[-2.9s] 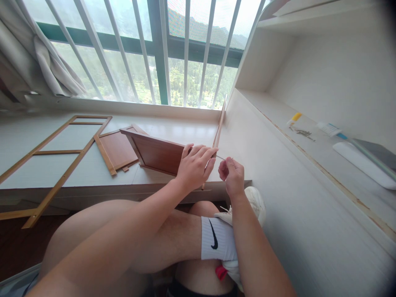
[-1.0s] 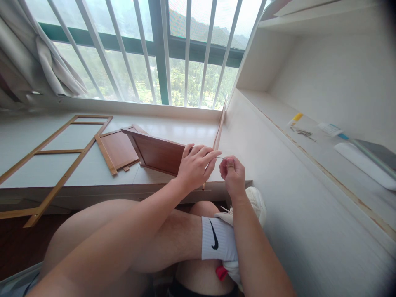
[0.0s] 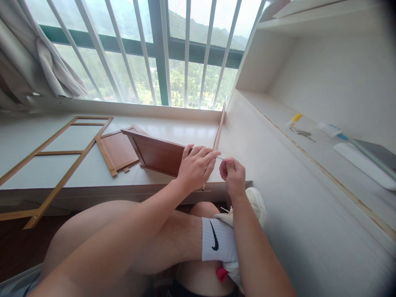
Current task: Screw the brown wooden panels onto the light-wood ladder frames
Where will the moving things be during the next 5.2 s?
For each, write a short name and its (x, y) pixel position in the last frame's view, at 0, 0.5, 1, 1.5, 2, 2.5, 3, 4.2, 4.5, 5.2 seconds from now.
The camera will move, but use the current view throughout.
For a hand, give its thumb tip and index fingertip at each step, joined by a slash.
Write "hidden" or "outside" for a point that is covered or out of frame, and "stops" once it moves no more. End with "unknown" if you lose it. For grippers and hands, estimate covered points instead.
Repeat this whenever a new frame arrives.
left hand: (215, 160)/(223, 154) (221, 160)/(219, 159) (219, 159)/(221, 158) (218, 160)/(219, 158) (219, 161)/(220, 159) (220, 161)/(217, 162) (220, 162)/(217, 163) (218, 161)/(217, 161) stops

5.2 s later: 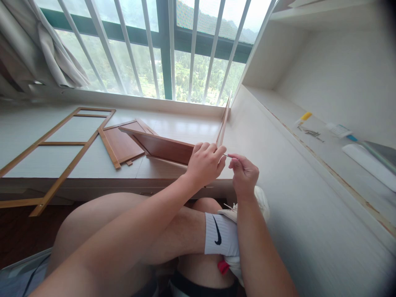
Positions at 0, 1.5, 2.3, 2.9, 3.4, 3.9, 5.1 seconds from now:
right hand: (235, 159)/(229, 156) (236, 156)/(229, 158) (233, 154)/(228, 167) (237, 156)/(228, 158) (236, 154)/(229, 165) stops

